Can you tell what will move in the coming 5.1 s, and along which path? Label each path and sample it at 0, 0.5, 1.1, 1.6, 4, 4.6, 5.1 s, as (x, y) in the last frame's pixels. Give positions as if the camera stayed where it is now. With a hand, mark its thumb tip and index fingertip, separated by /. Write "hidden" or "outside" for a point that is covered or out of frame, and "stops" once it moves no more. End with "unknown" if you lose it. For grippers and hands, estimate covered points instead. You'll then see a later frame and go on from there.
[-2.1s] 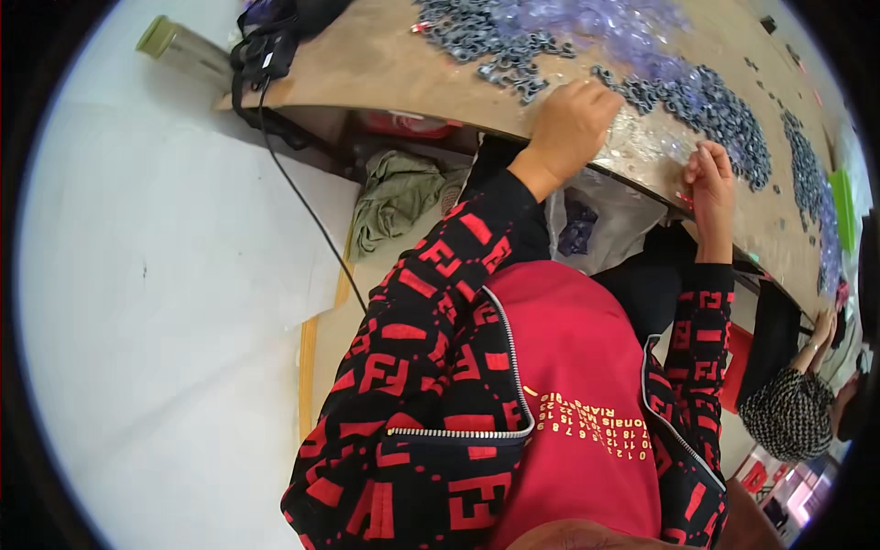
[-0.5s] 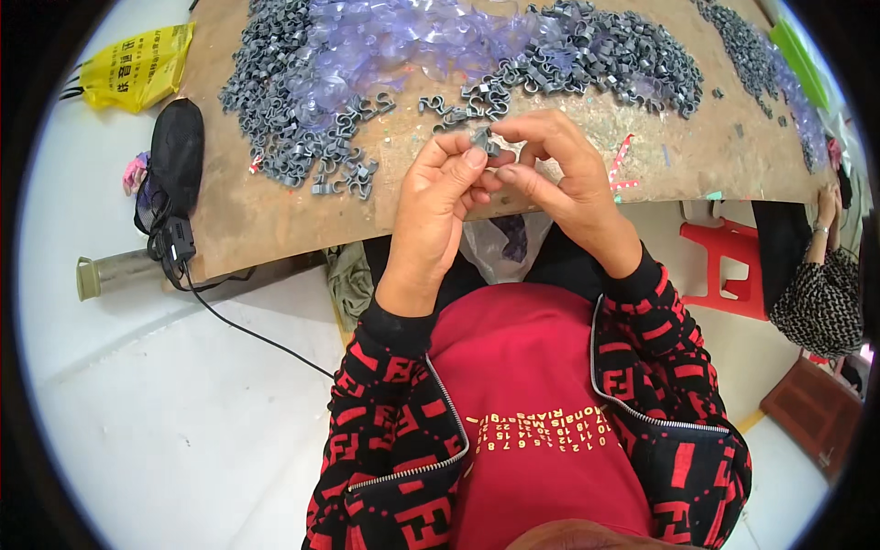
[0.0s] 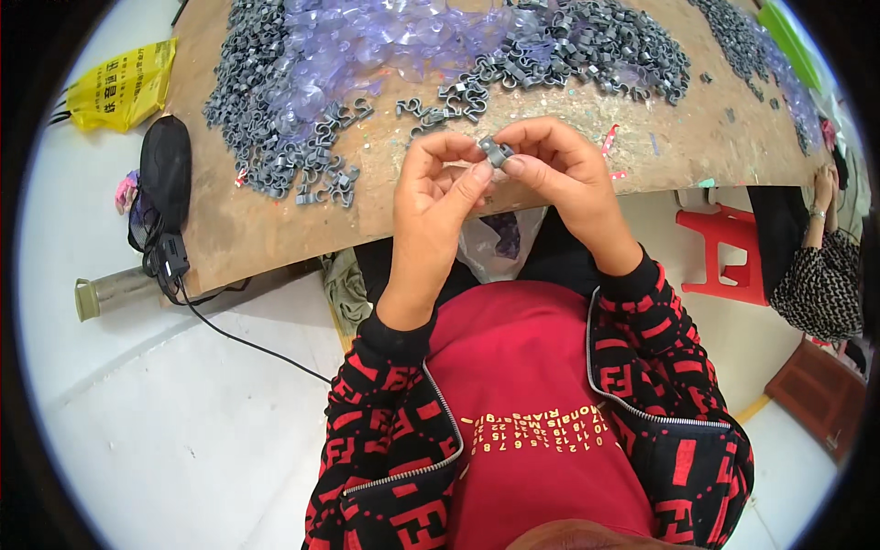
grey plastic clip: (496, 153) (495, 154) (501, 155) (500, 159) (478, 141) (549, 141) (543, 139)
clear purple suction cup: hidden hidden hidden hidden hidden (301, 93) (305, 127)
clear purple suction cup: (485, 143) (485, 141) hidden hidden hidden (523, 132) (523, 132)
left hand: (484, 164)/(478, 150) (475, 158)/(473, 145) (473, 159)/(484, 160) (476, 163)/(486, 158) (460, 154)/(465, 151) (315, 96)/(300, 86) (326, 109)/(314, 106)
right hand: (509, 163)/(498, 139) (514, 161)/(502, 136) (520, 150)/(503, 131) (521, 154)/(505, 138) (513, 170)/(495, 143) (548, 144)/(537, 132) (545, 143)/(532, 130)

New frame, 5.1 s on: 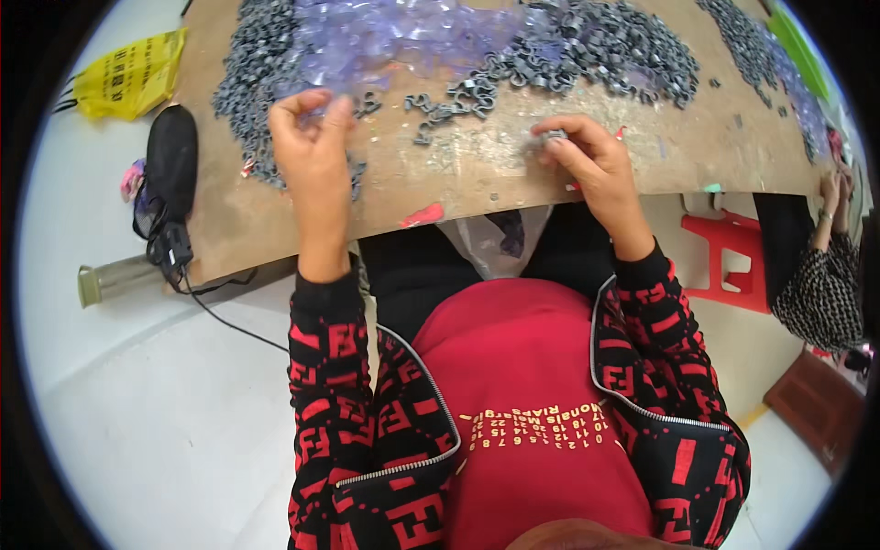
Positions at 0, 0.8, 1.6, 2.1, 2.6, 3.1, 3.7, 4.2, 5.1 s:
grey plastic clip: (553, 137) (537, 164) (549, 149) (545, 152) (542, 151) (532, 158) (532, 171) (527, 168) (510, 153)
clear purple suction cup: (316, 117) (513, 152) (510, 142) (521, 148) (513, 150) (511, 151) (516, 161) (512, 157) (501, 151)
left hand: (338, 100)/(326, 97) (494, 145)/(502, 141) (492, 153)/(493, 145) (510, 158)/(511, 147) (499, 152)/(508, 145) (500, 155)/(502, 145) (516, 173)/(508, 161) (508, 170)/(503, 162) (496, 158)/(492, 150)
right hand: (554, 141)/(541, 128) (543, 175)/(542, 150) (557, 157)/(554, 131) (555, 158)/(549, 134) (553, 158)/(548, 133) (543, 160)/(536, 143) (541, 174)/(533, 159) (532, 167)/(522, 156) (521, 160)/(518, 140)

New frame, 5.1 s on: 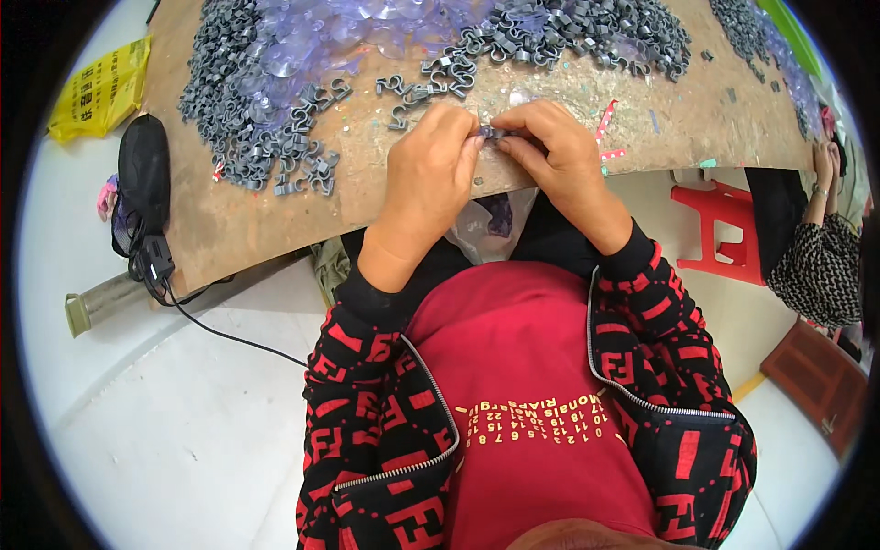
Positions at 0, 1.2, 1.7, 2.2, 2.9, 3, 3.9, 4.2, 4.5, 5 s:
grey plastic clip: (492, 133) (491, 136) (512, 178) hidden hidden hidden hidden hidden hidden hidden
clear purple suction cup: (523, 98) (523, 98) (523, 98) (536, 99) (530, 111) (529, 110) (565, 103) (515, 114) (520, 110) (530, 118)
grey plastic clip: hidden hidden hidden hidden hidden (357, 89) (468, 126) (491, 127) (515, 118) (505, 118)
left hand: (477, 140)/(472, 131) (479, 131)/(487, 120) (499, 206)/(489, 192) (488, 196)/(481, 177) (373, 92)/(370, 61) (368, 89)/(366, 59) (444, 120)/(459, 104) (477, 121)/(478, 111) (496, 117)/(494, 103) (499, 121)/(511, 97)
right hand: (505, 140)/(501, 119) (502, 134)/(512, 125) (531, 168)/(525, 145) (540, 103)/(531, 81) (529, 115)/(529, 95) (527, 116)/(527, 96) (567, 90)/(552, 70) (540, 107)/(523, 87) (538, 129)/(524, 105) (559, 131)/(553, 115)

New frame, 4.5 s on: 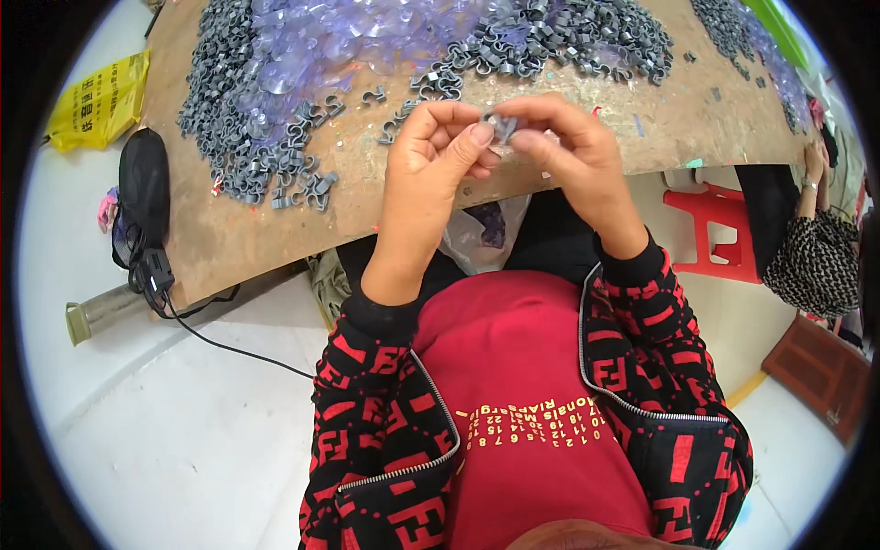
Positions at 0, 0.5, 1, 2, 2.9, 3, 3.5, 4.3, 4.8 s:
clear purple suction cup: (500, 121) (511, 128) (490, 104) (501, 124) (512, 147) (509, 140) (498, 139) (489, 140) (485, 151)
grey plastic clip: (500, 129) (492, 129) (504, 139) (528, 120) (547, 139) (540, 139) (525, 135) (541, 128) hidden
left hand: (481, 129)/(480, 115) (487, 133)/(497, 109) (480, 127)/(478, 92) (494, 134)/(491, 122) (492, 150)/(492, 124) (499, 153)/(497, 127) (499, 146)/(490, 112) (510, 161)/(476, 128) (504, 165)/(490, 136)
right hand: (523, 138)/(509, 117) (545, 140)/(538, 125) (505, 150)/(498, 123) (536, 138)/(534, 109) (553, 142)/(549, 120) (544, 143)/(538, 119) (527, 149)/(526, 120) (547, 139)/(545, 105) (536, 163)/(537, 131)

